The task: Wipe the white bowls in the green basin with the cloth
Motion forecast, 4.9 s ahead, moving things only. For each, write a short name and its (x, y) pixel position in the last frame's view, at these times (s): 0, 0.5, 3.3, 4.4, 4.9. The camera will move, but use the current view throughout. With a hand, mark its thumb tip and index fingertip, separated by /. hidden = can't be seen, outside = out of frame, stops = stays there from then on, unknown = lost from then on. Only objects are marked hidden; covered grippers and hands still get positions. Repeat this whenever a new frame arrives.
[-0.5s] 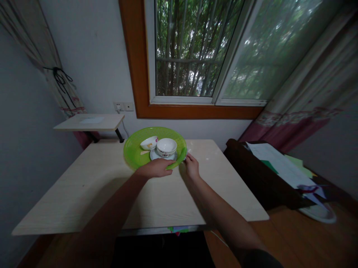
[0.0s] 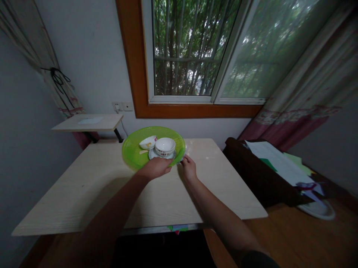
small grey-blue cloth: (181, 158) (176, 158) (180, 149) (182, 149) (181, 141)
right hand: (181, 157)/(179, 155) (178, 159)/(178, 154) (177, 150)/(177, 148) (184, 151)/(183, 148) (179, 141)/(179, 140)

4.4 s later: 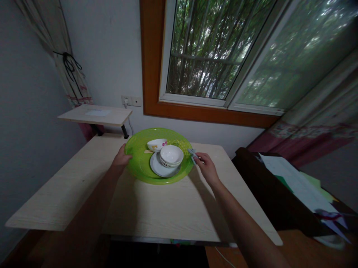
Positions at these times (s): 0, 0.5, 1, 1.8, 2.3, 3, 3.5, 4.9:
small grey-blue cloth: (192, 155) (191, 145) (194, 157) (194, 163) (192, 149) (189, 164) (188, 152) (187, 170)
left hand: (135, 155)/(131, 143) (133, 157)/(131, 143) (132, 152)/(134, 143) (182, 186)/(182, 171) (170, 188)/(180, 175) (189, 183)/(190, 168) (178, 186)/(185, 173) (185, 183)/(188, 172)
right hand: (194, 157)/(194, 154) (190, 146)/(189, 144) (193, 154)/(194, 155) (196, 161)/(195, 161) (191, 152)/(191, 149) (188, 166)/(188, 161) (188, 151)/(185, 148) (189, 172)/(188, 167)

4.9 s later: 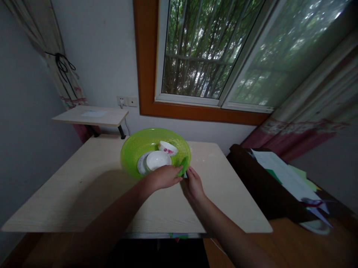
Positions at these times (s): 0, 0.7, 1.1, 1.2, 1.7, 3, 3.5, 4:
small grey-blue cloth: (184, 167) (186, 158) (185, 168) (186, 161) (186, 156) stops
left hand: (182, 179)/(184, 169) (167, 185)/(173, 179) (181, 180)/(184, 172) (178, 182)/(183, 173) (169, 182)/(176, 176) unknown
right hand: (185, 168)/(184, 164) (185, 160)/(184, 156) (187, 168)/(186, 163) (187, 162)/(186, 158) (185, 156)/(184, 154) (182, 156)/(182, 152) unknown

